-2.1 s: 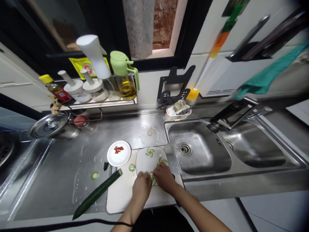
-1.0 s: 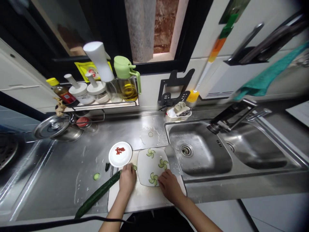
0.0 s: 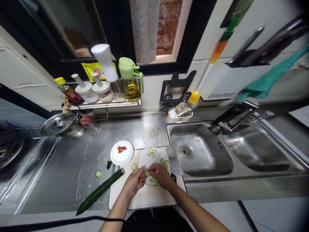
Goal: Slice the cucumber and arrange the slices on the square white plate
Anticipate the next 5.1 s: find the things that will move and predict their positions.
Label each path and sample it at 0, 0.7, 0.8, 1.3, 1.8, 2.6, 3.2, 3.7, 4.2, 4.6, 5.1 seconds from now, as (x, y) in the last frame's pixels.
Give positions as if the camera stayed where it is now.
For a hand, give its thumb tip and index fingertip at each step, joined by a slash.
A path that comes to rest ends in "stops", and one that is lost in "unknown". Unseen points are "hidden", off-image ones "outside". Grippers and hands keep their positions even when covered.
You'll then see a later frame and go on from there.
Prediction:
thin cucumber slices: (147, 173) (146, 168) (146, 167) (143, 164) stops
thin cucumber slices: (134, 167) hidden hidden hidden hidden (135, 165) (135, 167) (141, 173) (145, 174) (146, 173) (143, 165)
left hand: (144, 166)/(144, 171) (145, 167)/(144, 166) (144, 167)/(143, 167) (139, 165)/(140, 167) (138, 165)/(139, 162) (132, 167)/(133, 163) (132, 167)/(134, 167) (140, 172)/(140, 172) (145, 170)/(144, 175) (145, 170)/(144, 170) (142, 163)/(142, 163)
right hand: (150, 172)/(149, 173) (153, 167)/(150, 167) (152, 165)/(150, 166) (148, 161)/(146, 164) (147, 162)/(146, 164) (150, 165)/(148, 167) (152, 175)/(150, 176) (148, 174)/(144, 170) (149, 174)/(147, 176) (150, 175)/(147, 174) (148, 169)/(146, 170)

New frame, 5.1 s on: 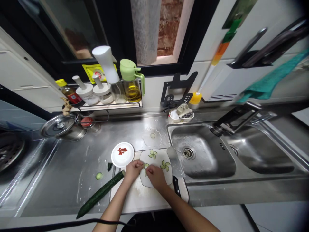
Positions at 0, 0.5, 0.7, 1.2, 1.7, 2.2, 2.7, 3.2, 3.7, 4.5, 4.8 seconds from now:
left hand: (143, 165)/(143, 165) (142, 162)/(144, 163) (142, 163)/(144, 163) (142, 163)/(144, 159) (142, 162)/(143, 163) (121, 156)/(123, 156) (120, 154)/(120, 154) (123, 159)/(124, 159) (143, 167)/(145, 170) stops
right hand: (149, 171)/(147, 172) (149, 168)/(147, 169) (149, 168)/(147, 169) (148, 168)/(146, 170) (148, 167)/(146, 169) (151, 171)/(149, 173) (152, 173)/(150, 175) (152, 173)/(150, 175) (151, 169)/(148, 168) (149, 168)/(145, 167) (149, 167)/(145, 166)

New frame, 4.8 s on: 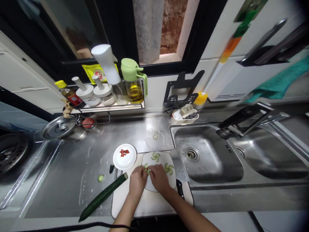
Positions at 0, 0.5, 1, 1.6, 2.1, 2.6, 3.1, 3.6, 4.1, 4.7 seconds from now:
small red garnish piece: hidden hidden (120, 158) hidden hidden hidden (157, 157) stops
small red garnish piece: hidden hidden hidden hidden hidden hidden hidden hidden (120, 157) (131, 168)
left hand: (144, 170)/(146, 173) (120, 159)/(120, 157) (121, 157)/(121, 157) (138, 160)/(140, 160) (155, 158)/(157, 159) (155, 157)/(157, 158) (154, 158)/(157, 157) (121, 159)/(121, 157) (121, 157)/(121, 156) (136, 163)/(137, 164)
right hand: (152, 171)/(148, 169) (154, 173)/(150, 173) (154, 173)/(151, 174) (159, 171)/(156, 170) (161, 163)/(158, 160) (160, 162)/(157, 158) (161, 162)/(158, 158) (160, 170)/(157, 169) (159, 174)/(156, 174) (170, 177)/(166, 175)

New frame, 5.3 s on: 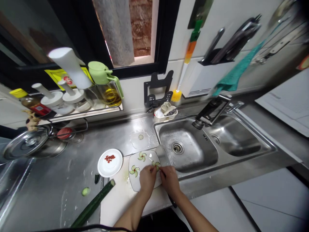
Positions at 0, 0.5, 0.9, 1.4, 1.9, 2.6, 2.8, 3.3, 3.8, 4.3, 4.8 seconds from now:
small red garnish piece: hidden hidden hidden hidden (107, 162) (105, 171) (130, 174) (138, 179) (147, 183) stops
left hand: (155, 166)/(157, 170) (154, 167)/(156, 170) (153, 166)/(155, 169) (115, 166)/(116, 166) (108, 162)/(108, 162) (109, 167)/(110, 167) (128, 174)/(130, 174) (145, 184)/(147, 185) (145, 185)/(148, 185) (141, 184)/(143, 184) (128, 177)/(127, 173)
right hand: (162, 170)/(158, 169) (160, 169)/(155, 166) (160, 168)/(156, 165) (154, 170)/(150, 171) (148, 173)/(145, 175) (149, 173)/(146, 174) (153, 175)/(149, 175) (153, 184)/(149, 185) (152, 185)/(147, 183) (156, 180)/(153, 178) (163, 170)/(160, 165)

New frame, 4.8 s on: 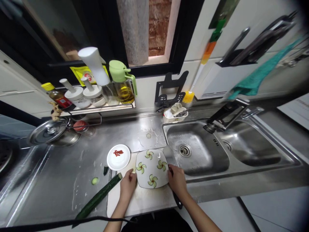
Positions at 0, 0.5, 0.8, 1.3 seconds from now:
right hand: (170, 170)/(167, 165) (169, 168)/(166, 167) (168, 167)/(165, 166) (163, 167)/(163, 166)

